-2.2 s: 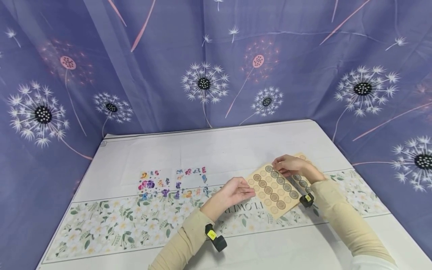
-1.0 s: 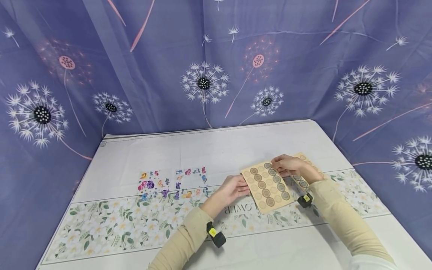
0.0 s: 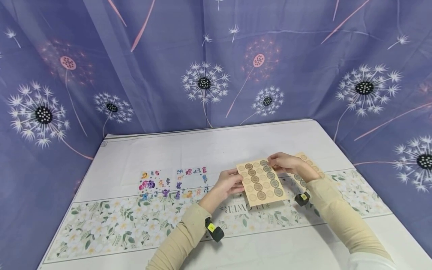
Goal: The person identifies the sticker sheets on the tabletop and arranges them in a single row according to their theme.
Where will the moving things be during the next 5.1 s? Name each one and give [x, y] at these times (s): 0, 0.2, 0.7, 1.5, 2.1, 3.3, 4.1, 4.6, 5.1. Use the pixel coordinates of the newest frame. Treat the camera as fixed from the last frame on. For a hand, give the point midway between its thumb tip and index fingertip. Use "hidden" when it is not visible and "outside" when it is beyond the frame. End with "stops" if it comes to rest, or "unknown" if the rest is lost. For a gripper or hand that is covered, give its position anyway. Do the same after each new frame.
tan sheet of round stickers: [261, 183] [260, 182] [254, 181] [248, 178] [246, 177] [239, 178] [236, 178] [232, 178] [230, 178]
left hand: [244, 174] [243, 173] [239, 173] [233, 172] [229, 171] [222, 171] [219, 170] [215, 171] [213, 171]
right hand: [268, 165] [267, 165] [265, 167] [260, 165] [256, 162] [251, 163] [246, 164] [243, 164] [241, 164]

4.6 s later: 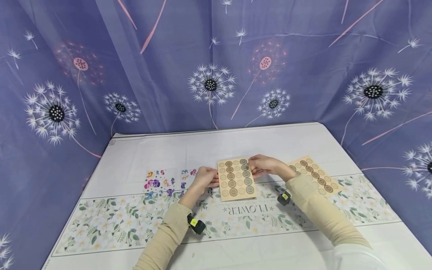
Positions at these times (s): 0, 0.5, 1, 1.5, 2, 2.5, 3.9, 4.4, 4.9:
left hand: [220, 171] [218, 172] [216, 170] [215, 170] [216, 170] [217, 171] [234, 169] [242, 170] [251, 173]
right hand: [248, 166] [246, 165] [245, 163] [244, 164] [243, 164] [246, 161] [263, 152] [272, 155] [281, 157]

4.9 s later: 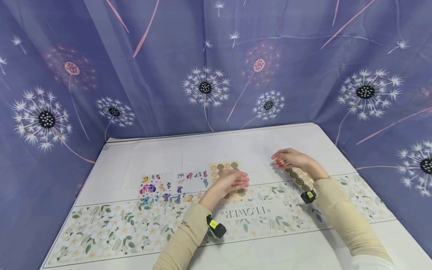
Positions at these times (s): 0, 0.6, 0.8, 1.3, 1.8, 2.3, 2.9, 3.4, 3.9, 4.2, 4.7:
left hand: [247, 175] [257, 176] [261, 176] [269, 178] [279, 180] [284, 181] [289, 181] [291, 181] [289, 180] [289, 180] [283, 176]
right hand: [277, 158] [287, 158] [292, 158] [299, 158] [305, 159] [308, 157] [309, 161] stops

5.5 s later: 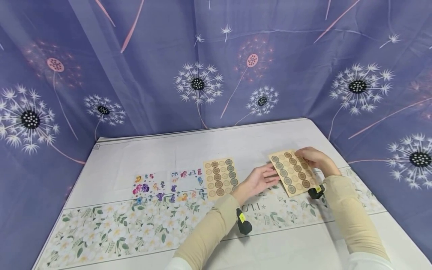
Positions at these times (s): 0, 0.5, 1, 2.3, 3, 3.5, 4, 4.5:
tan sheet of round stickers: [294, 173] [288, 171] [282, 170] [279, 170] [278, 170] [275, 170] [271, 170] [266, 171]
left hand: [277, 167] [272, 165] [267, 163] [264, 162] [262, 163] [258, 162] [254, 161] [250, 162]
right hand: [296, 157] [295, 156] [289, 156] [287, 154] [286, 155] [284, 153] [280, 153] [276, 155]

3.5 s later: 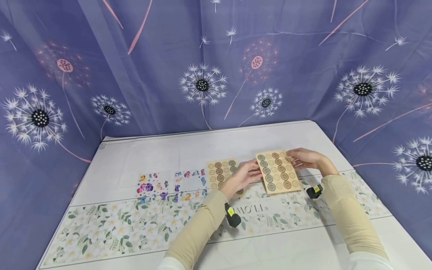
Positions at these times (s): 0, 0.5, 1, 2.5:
tan sheet of round stickers: [278, 172] [274, 171] [270, 173] [261, 174]
left hand: [261, 163] [257, 162] [254, 163] [243, 165]
right hand: [287, 155] [284, 155] [280, 156] [272, 159]

